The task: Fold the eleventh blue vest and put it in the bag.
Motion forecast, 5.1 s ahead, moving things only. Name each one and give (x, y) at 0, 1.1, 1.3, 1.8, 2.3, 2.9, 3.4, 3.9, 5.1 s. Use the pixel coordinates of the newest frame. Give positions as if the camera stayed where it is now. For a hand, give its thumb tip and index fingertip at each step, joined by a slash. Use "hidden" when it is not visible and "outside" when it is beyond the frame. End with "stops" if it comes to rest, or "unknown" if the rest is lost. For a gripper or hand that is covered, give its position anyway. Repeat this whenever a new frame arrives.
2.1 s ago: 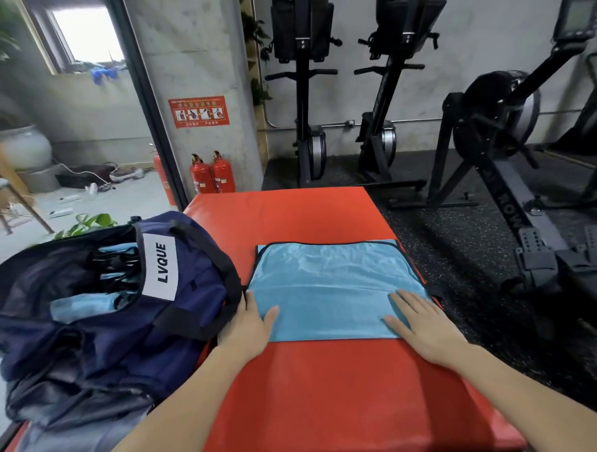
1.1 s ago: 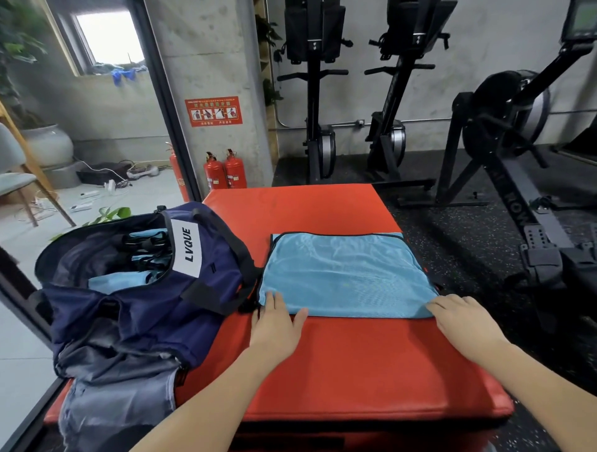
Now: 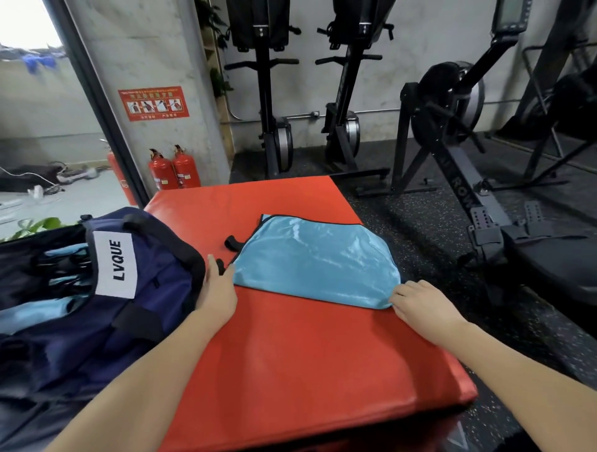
light blue vest with black trim: (319, 263) (298, 340) (296, 344) (297, 338) (301, 342) (302, 336) (304, 332) (303, 336) (308, 346)
left hand: (223, 290)/(231, 263) (219, 408)/(225, 381) (254, 436)/(254, 408) (265, 442)/(262, 409) (283, 445)/(267, 402) (279, 397)/(271, 372) (285, 427)/(279, 388) (276, 426)/(266, 396) (267, 436)/(257, 435)
right hand: (399, 310)/(403, 314) (260, 404)/(264, 394) (336, 377)/(329, 372) (405, 375)/(385, 360) (385, 351)/(402, 343) (386, 327)/(387, 327) (406, 341)/(402, 329) (412, 358)/(396, 350) (406, 398)/(400, 368)

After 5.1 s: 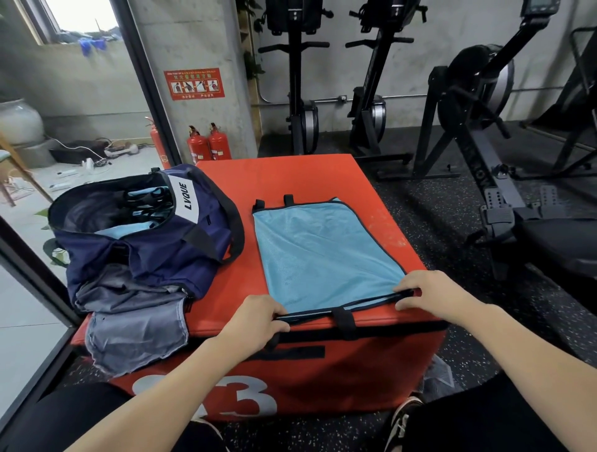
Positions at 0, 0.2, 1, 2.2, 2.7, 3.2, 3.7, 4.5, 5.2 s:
light blue vest with black trim: (323, 259) (325, 262) (331, 300) (326, 290) (326, 289) (327, 288) (334, 288) (323, 266) (313, 261)
left hand: (289, 322)/(282, 322) (280, 327)/(275, 321) (261, 285)/(255, 284) (274, 243)/(267, 235) (288, 257)/(285, 239) (281, 243)/(281, 250) (279, 243)/(283, 245) (338, 238)/(340, 225) (296, 305)/(296, 296)
right hand: (396, 310)/(394, 293) (395, 328)/(393, 306) (384, 267)/(385, 278) (309, 241)/(313, 240) (316, 261)/(307, 230) (326, 245)/(325, 245) (360, 252)/(358, 249) (355, 277)/(370, 280) (343, 302)/(343, 301)

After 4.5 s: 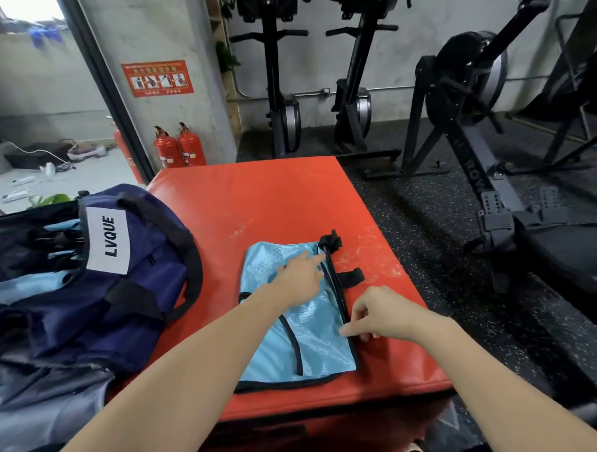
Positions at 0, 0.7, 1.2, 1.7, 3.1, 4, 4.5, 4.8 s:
light blue vest with black trim: (300, 312) (285, 315) (284, 306) (295, 338) (292, 325) (293, 322) (289, 299) (290, 300)
left hand: (318, 271)/(322, 253) (262, 381)/(264, 363) (263, 364)/(261, 354) (257, 354)/(253, 362) (244, 328)/(234, 299) (256, 308)/(263, 309) (258, 332)/(273, 331) (267, 340)/(275, 332)
right hand: (340, 334)/(359, 337) (325, 374)/(325, 365) (321, 355)/(331, 352) (339, 342)/(345, 339) (303, 289)/(303, 280) (299, 310)/(327, 322) (282, 356)/(290, 340) (286, 350)/(290, 346)

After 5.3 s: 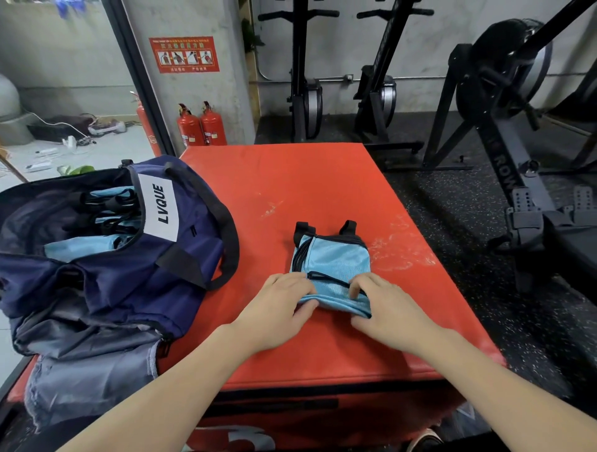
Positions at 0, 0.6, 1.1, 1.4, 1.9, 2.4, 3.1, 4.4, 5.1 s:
light blue vest with black trim: (331, 272) (342, 299) (342, 301) (336, 296) (338, 301) (321, 309) (232, 273) (118, 202) (141, 197)
navy duffel bag: (106, 256) (106, 256) (106, 256) (106, 256) (106, 256) (106, 256) (106, 256) (106, 256) (142, 223)
left hand: (316, 299)/(312, 300) (319, 276)/(318, 276) (327, 286)/(341, 288) (332, 289)/(310, 305) (337, 302)/(331, 288) (304, 292)/(315, 283) (183, 278)/(188, 253) (74, 218)/(71, 206) (10, 123)/outside
right hand: (350, 318)/(351, 298) (369, 279)/(366, 277) (361, 275)/(372, 280) (360, 269)/(373, 271) (343, 299)/(350, 298) (321, 297)/(321, 282) (258, 251)/(282, 251) (115, 210)/(132, 190) (135, 111)/(163, 112)

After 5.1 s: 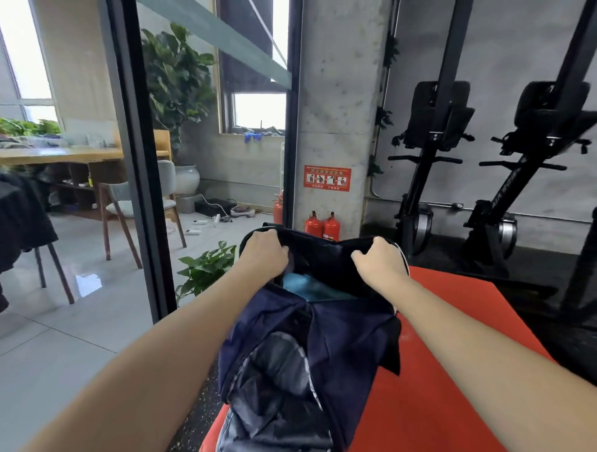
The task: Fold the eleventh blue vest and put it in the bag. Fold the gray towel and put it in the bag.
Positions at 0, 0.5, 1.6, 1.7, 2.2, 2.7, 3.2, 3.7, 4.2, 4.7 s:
navy duffel bag: (312, 322) (326, 350) (283, 305) stops
left hand: (284, 244)/(271, 240) (289, 288)/(277, 278) outside outside outside outside outside outside outside outside
right hand: (360, 251)/(372, 251) (350, 306)/(358, 293) outside outside outside outside outside outside unknown

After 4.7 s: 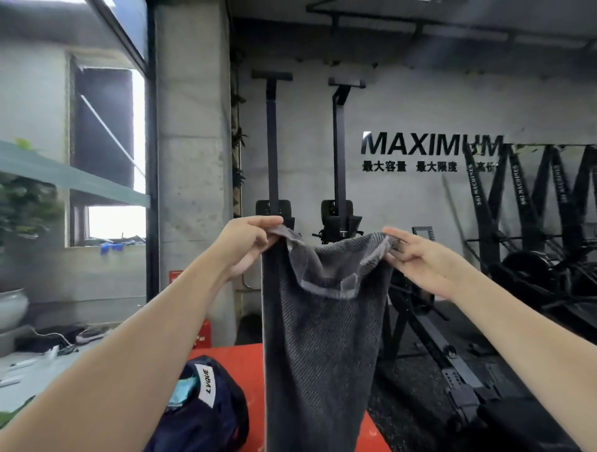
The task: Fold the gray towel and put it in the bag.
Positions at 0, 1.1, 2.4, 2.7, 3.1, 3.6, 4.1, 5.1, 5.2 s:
gray towel with plaid band: (322, 340) (331, 340) outside outside outside outside outside outside outside
left hand: (263, 247)/(282, 226) (249, 224)/(247, 222) (255, 368)/(254, 371) (270, 377)/(260, 373) (297, 451)/(284, 435) outside outside outside outside
right hand: (397, 262)/(379, 235) (406, 241)/(406, 238) (337, 364)/(338, 368) (318, 372)/(325, 359) (328, 437)/(335, 432) outside outside outside outside

